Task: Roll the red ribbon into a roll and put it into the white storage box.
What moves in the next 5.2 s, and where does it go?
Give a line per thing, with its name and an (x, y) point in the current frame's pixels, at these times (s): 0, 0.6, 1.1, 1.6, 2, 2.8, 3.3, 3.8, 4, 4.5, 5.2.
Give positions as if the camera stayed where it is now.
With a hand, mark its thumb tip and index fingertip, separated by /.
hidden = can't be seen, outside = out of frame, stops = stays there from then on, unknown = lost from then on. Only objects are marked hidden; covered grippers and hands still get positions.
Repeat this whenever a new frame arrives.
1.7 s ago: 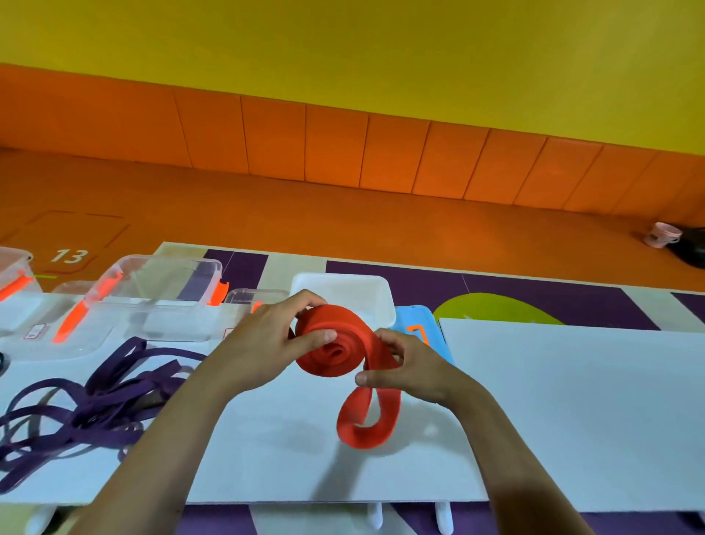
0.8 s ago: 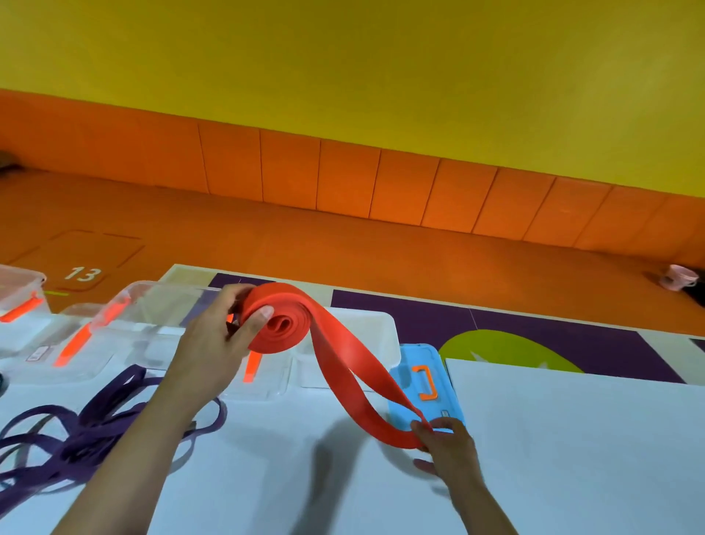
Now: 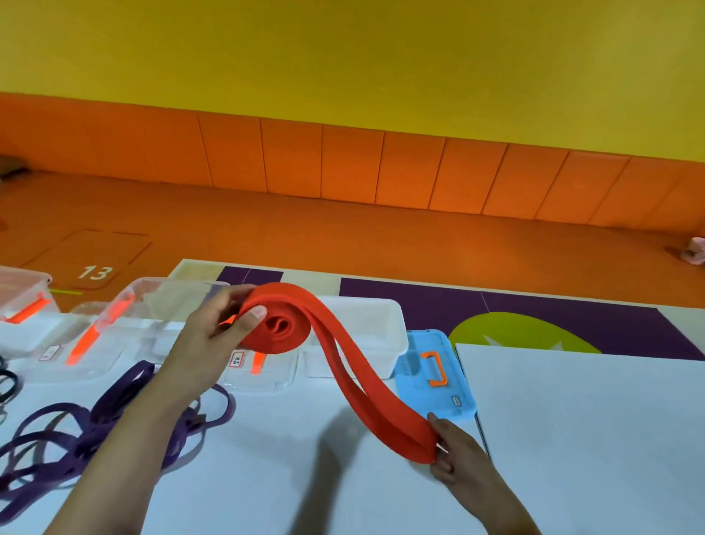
red ribbon: (280, 320) (331, 382) (343, 381) (347, 346) (361, 353) (364, 368) (356, 435) (346, 402) (338, 397) (339, 367) (344, 334)
left hand: (265, 309)/(265, 292) (329, 362)/(329, 341) (339, 354)/(339, 354) (336, 333)/(334, 320) (338, 348)/(340, 350) (345, 361)/(345, 357) (356, 404)/(354, 395) (324, 391)/(327, 389) (312, 386)/(316, 390) (318, 371)/(316, 356) (334, 320)/(332, 318)
right hand: (428, 422)/(430, 437) (332, 355)/(336, 343) (354, 340)/(356, 341) (374, 335)/(371, 328) (383, 341)/(373, 339) (381, 362)/(382, 364) (358, 417)/(373, 414) (353, 386)/(368, 372) (349, 387)/(357, 362) (355, 357)/(359, 349) (356, 318)/(362, 315)

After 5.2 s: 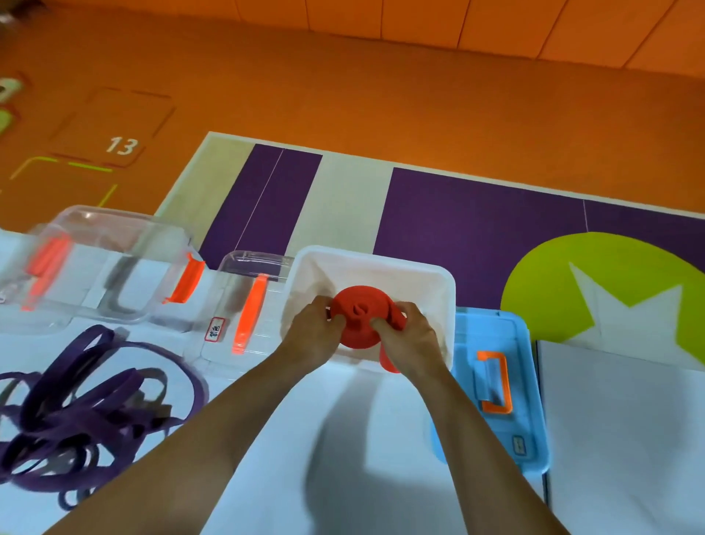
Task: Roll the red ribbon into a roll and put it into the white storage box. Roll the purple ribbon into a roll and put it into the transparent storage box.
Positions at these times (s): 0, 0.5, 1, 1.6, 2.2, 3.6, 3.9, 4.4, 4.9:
purple ribbon: hidden hidden hidden hidden hidden (19, 454) outside outside outside
purple ribbon: hidden hidden hidden hidden hidden outside outside outside (2, 435)
left hand: (338, 318)/(338, 306) (346, 310)/(340, 305) (352, 329)/(345, 326) (333, 348)/(339, 330) (196, 434)/(209, 407) outside outside outside (6, 482)/(37, 439)
right hand: (376, 317)/(390, 304) (369, 308)/(389, 305) (362, 317)/(391, 315) (368, 326)/(380, 307) (250, 401)/(259, 365) (45, 429)/(58, 421) outside outside outside

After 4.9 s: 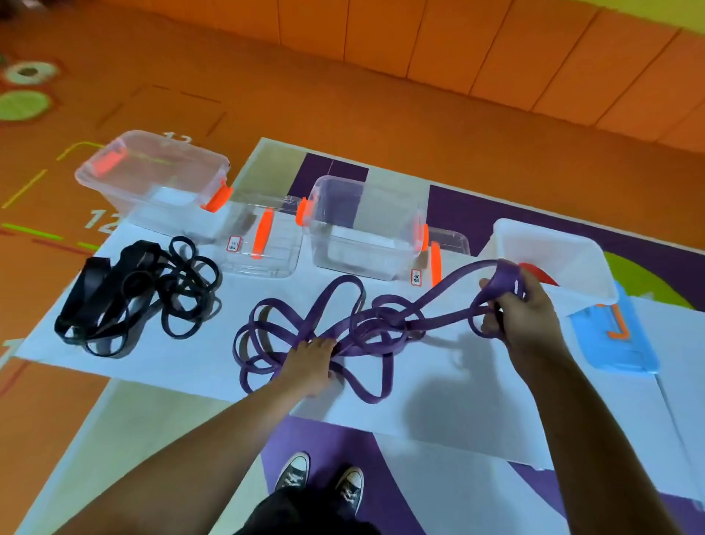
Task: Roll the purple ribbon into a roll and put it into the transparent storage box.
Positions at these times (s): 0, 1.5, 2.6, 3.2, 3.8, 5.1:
purple ribbon: (485, 292) (476, 325) (474, 306) (588, 324) (482, 362) (463, 327)
purple ribbon: (308, 340) (395, 369) (329, 359) (331, 293) (327, 340) (362, 388)
left hand: (325, 371)/(330, 345) (467, 175)/(487, 168) (339, 371)/(351, 362) (302, 302)/(307, 287) (334, 352)/(323, 346) (466, 250)/(477, 230)
right hand: (496, 298)/(493, 270) (483, 313)/(484, 252) (490, 299)/(491, 281) (619, 307)/(625, 291) (510, 349)/(532, 297) (517, 218)/(503, 219)

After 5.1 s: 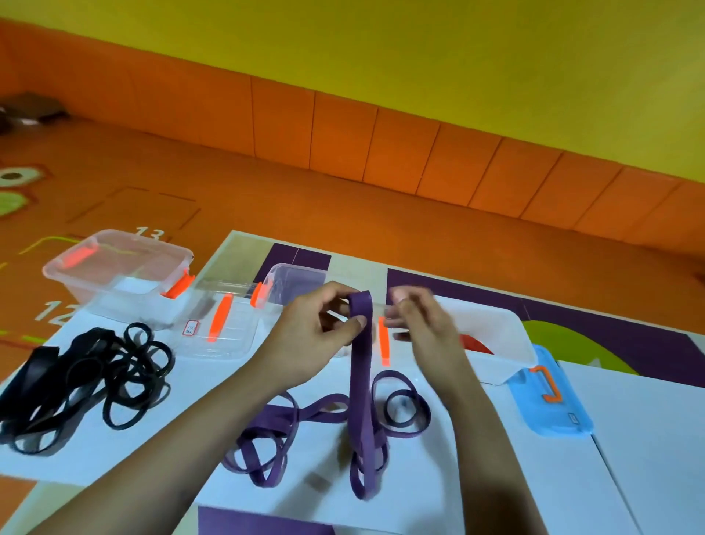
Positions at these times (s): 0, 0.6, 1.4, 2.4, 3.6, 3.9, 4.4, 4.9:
purple ribbon: (362, 381) (345, 361) (342, 347) (324, 355) (325, 357) (326, 369) (329, 353) (332, 366)
left hand: (362, 318)/(367, 303) (338, 317)/(341, 292) (313, 349)/(334, 327) (335, 365)/(335, 353) (323, 354)/(323, 346) (326, 379)/(327, 364) (322, 363)/(329, 343) (329, 366)/(331, 347)
right hand: (393, 293)/(389, 294) (326, 342)/(319, 340) (327, 343)/(318, 351) (318, 378)/(321, 323) (310, 372)/(332, 328) (322, 387)/(325, 323) (334, 369)/(342, 346) (336, 370)/(332, 361)

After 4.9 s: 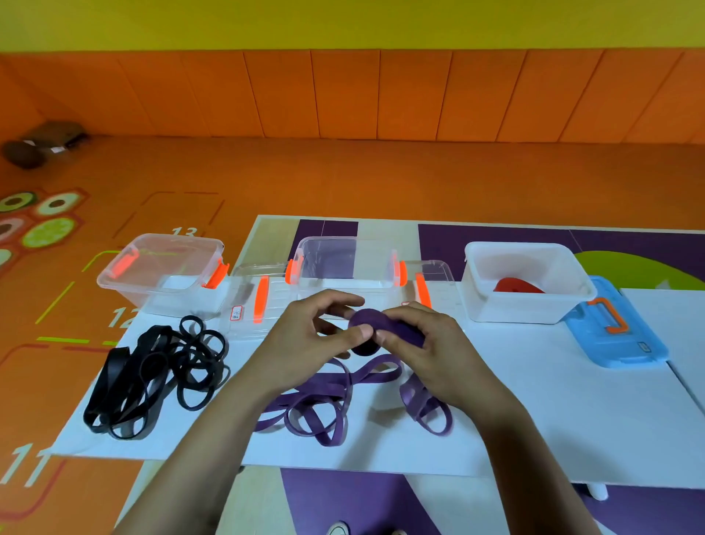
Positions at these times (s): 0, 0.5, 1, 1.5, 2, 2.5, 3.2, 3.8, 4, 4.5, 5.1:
purple ribbon: (371, 329) (370, 303) (367, 332) (377, 301) (377, 316) (373, 329) (367, 314) (380, 299) (383, 308) (376, 333) (380, 311)
left hand: (368, 329)/(367, 311) (358, 305)/(361, 290) (363, 336)/(367, 318) (359, 304)/(363, 290) (358, 317)/(367, 309) (358, 325)/(363, 308) (353, 312)/(362, 294) (358, 300)/(369, 286) (365, 312)/(372, 306) (374, 316)/(380, 315) (364, 301)/(374, 294)
right hand: (376, 332)/(371, 324) (380, 316)/(376, 303) (368, 343)/(370, 328) (391, 319)/(386, 304) (387, 327)/(384, 312) (380, 337)/(377, 312) (387, 327)/(386, 297) (391, 317)/(388, 299) (398, 331)/(398, 315) (403, 342)/(397, 322) (401, 323)/(396, 301)

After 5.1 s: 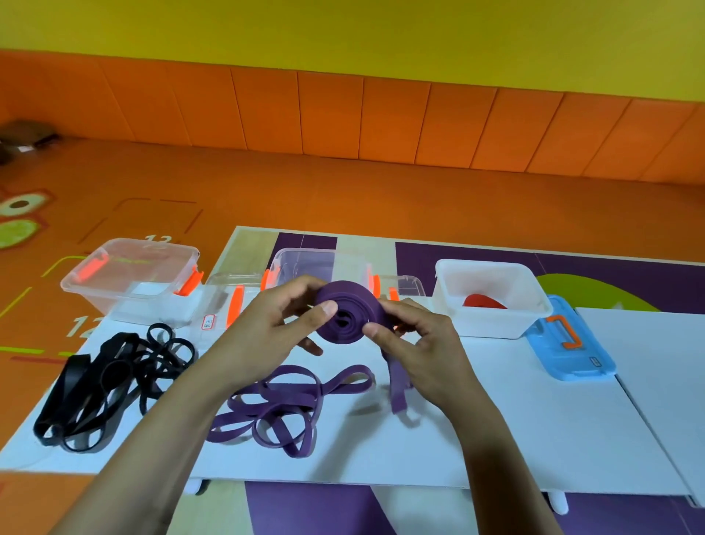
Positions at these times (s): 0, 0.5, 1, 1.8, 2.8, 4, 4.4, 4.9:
purple ribbon: (346, 313) (343, 326) (357, 287) (343, 296) (338, 294) (348, 319) (335, 344) (335, 308)
left hand: (331, 303)/(341, 298) (338, 313)/(345, 310) (337, 291)/(352, 288) (325, 287)/(329, 280) (314, 285)/(315, 275) (326, 312)/(330, 314) (331, 311)/(328, 315) (308, 289)/(311, 294)
right hand: (365, 326)/(362, 305) (364, 327)/(354, 313) (380, 280)/(361, 277) (364, 292)/(355, 291) (363, 291)/(352, 290) (373, 302)/(356, 303) (346, 316)/(336, 317) (364, 299)/(354, 310)

